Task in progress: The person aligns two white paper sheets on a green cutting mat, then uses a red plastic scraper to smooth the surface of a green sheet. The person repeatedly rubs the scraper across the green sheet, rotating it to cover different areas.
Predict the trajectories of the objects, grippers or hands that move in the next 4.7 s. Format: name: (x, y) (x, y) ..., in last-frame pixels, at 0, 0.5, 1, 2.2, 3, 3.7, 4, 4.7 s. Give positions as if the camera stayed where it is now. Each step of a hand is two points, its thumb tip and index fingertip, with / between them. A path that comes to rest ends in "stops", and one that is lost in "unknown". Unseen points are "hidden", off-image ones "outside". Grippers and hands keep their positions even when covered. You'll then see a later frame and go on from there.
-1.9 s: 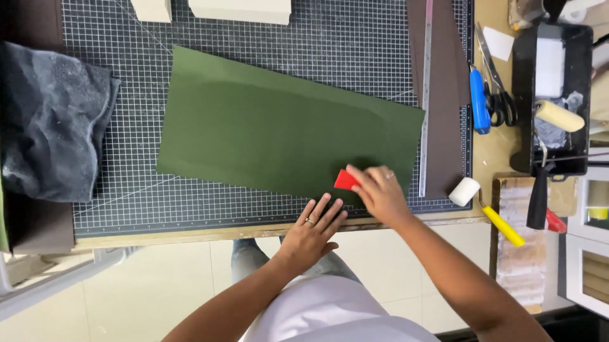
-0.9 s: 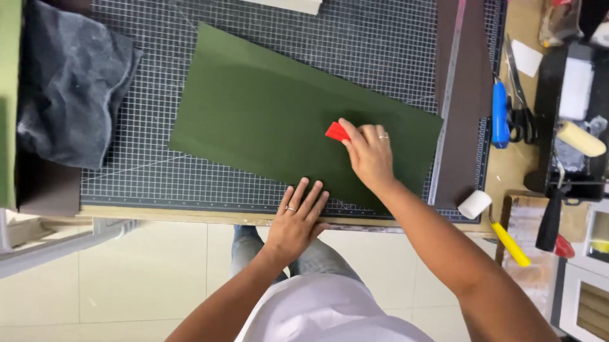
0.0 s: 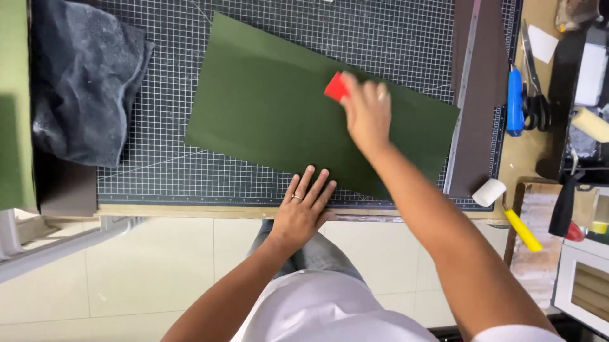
dark green rectangular sheet: (321, 113) (321, 113) (321, 113) (321, 113) (321, 113) (300, 120) (295, 119) (295, 119)
red plastic scraper: (343, 90) (349, 77) (300, 137) (238, 26) (295, 152) (361, 137) (287, 69) (279, 61)
left hand: (334, 214)/(336, 183) (329, 211)/(330, 180) (316, 199)/(310, 168) (276, 181)/(263, 154) (265, 178)/(259, 159) (254, 132)/(218, 88) (280, 148)/(246, 104) (279, 149)/(245, 111)
right hand: (341, 97)/(342, 74) (348, 85)/(351, 62) (301, 145)/(296, 125) (242, 34)/(230, 4) (299, 150)/(281, 146) (364, 142)/(349, 123) (291, 75)/(280, 59) (284, 61)/(272, 52)

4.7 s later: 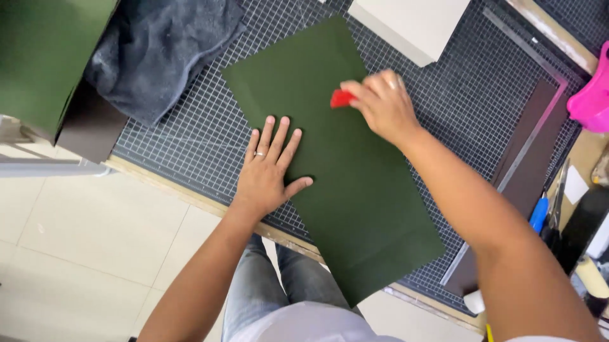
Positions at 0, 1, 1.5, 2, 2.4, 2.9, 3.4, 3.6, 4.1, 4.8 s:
red plastic scraper: (347, 98) (361, 125) (391, 185) (400, 203) (451, 199) (406, 176) (356, 198) (383, 180) (331, 174) (428, 151)
left hand: (314, 180)/(299, 131) (314, 181)/(301, 130) (315, 180)/(302, 131) (342, 172)/(336, 133) (334, 159)/(329, 114) (322, 241)/(328, 213) (321, 243)/(327, 212) (320, 243)/(326, 212) (318, 243)/(324, 213) (333, 219)/(333, 192)
right hand: (352, 100)/(346, 88) (366, 129)/(356, 111) (395, 187)/(388, 173) (402, 207)/(397, 191) (446, 203)/(466, 185) (403, 182)/(414, 162) (353, 205)/(359, 184) (379, 187)/(391, 167) (327, 182)/(337, 159) (423, 157)/(442, 138)

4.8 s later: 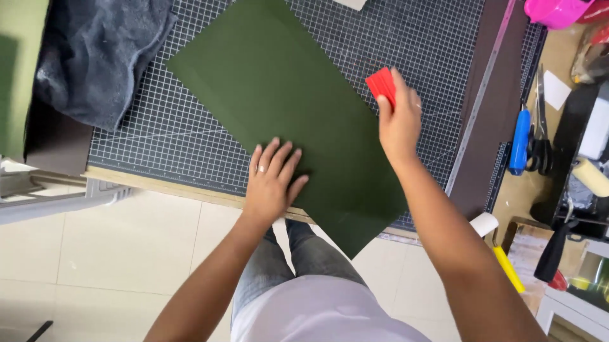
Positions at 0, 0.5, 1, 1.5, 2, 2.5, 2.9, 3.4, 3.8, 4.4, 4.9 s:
red plastic scraper: (384, 89) (406, 156) (369, 112) (339, 77) (304, 31) outside (294, 68) outside (237, 10) (201, 43) (266, 10)
left hand: (308, 177)/(301, 151) (320, 132)/(302, 88) (319, 132)/(304, 88) (317, 131)/(303, 88) (317, 130)/(302, 86) (316, 129)/(301, 85) (316, 153)/(310, 115) (297, 140)/(289, 103) (275, 124)/(253, 83) (275, 124)/(253, 84) (248, 142)/(232, 105)
right hand: (382, 97)/(393, 72) (401, 160)/(410, 141) (365, 120)/(374, 98) (339, 86)/(345, 60) (304, 39)/(308, 13) (277, 4)/outside (300, 76)/(283, 53) outside (238, 7)/(230, 5) (204, 41)/(192, 36) (272, 20)/outside

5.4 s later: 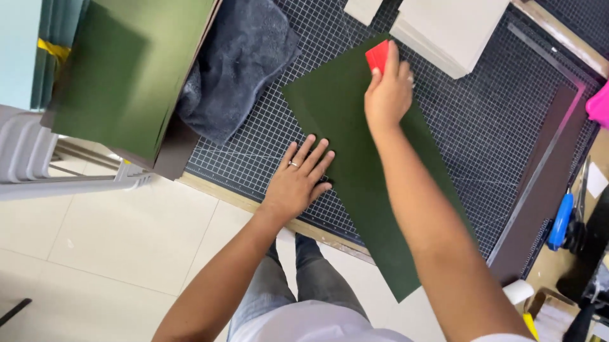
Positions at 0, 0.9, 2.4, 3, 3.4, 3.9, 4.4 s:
red plastic scraper: (381, 61) (391, 96) (390, 60) (376, 132) (343, 146) (375, 144) (365, 87)
right hand: (377, 72)/(393, 43) (386, 104)/(405, 80) (389, 70)/(401, 41) (373, 140)/(387, 119) (340, 155)/(346, 132) (375, 154)/(376, 129) (373, 90)/(363, 76)

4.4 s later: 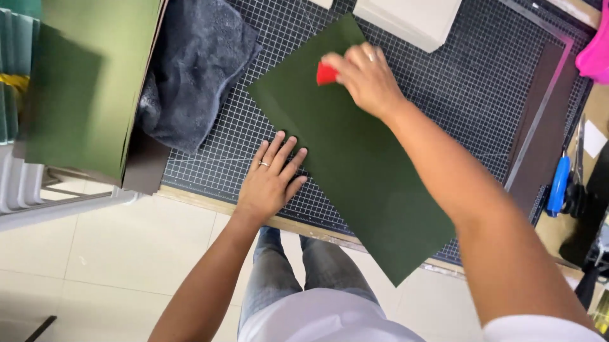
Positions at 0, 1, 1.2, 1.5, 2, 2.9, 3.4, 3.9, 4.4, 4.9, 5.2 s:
red plastic scraper: (332, 73) (302, 104) (360, 191) (405, 136) (383, 159) (355, 181) (407, 161) (384, 184) (377, 215) (467, 220) (470, 221)
left hand: (307, 178)/(305, 150) (307, 175)/(306, 151) (307, 174)/(306, 150) (319, 191)/(322, 170) (331, 206)/(339, 185) (329, 206)/(337, 187) (329, 209)/(338, 190) (329, 210)/(339, 191) (329, 210)/(339, 192) (420, 194)/(423, 159) (405, 194)/(424, 168)
right hand: (342, 74)/(328, 62) (305, 107)/(291, 91) (366, 192)/(351, 181) (401, 143)/(411, 122) (381, 166)/(388, 147) (351, 189)/(358, 168) (401, 168)/(418, 152) (379, 190)/(392, 173) (372, 222)/(383, 205) (460, 221)/(484, 217) (466, 221)/(486, 214)

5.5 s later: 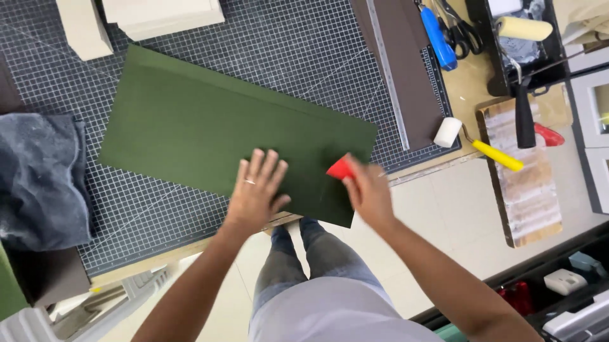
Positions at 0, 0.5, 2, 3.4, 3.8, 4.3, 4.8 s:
dark green rectangular sheet: (239, 138) (239, 138) (263, 85) (263, 92) stops
red plastic scraper: (344, 171) (360, 131) (273, 119) (288, 174) (274, 186) (278, 175) (302, 131)
left hand: (290, 199)/(286, 162) (178, 130)/(148, 104) (221, 177)/(203, 152) (262, 153)/(263, 125) (267, 147)/(270, 118) stops
right hand: (346, 179)/(347, 158) (352, 136)/(366, 119) (277, 130)/(276, 104) (284, 166)/(297, 165) (269, 178)/(278, 189) (275, 167)/(286, 173) (302, 120)/(313, 127)

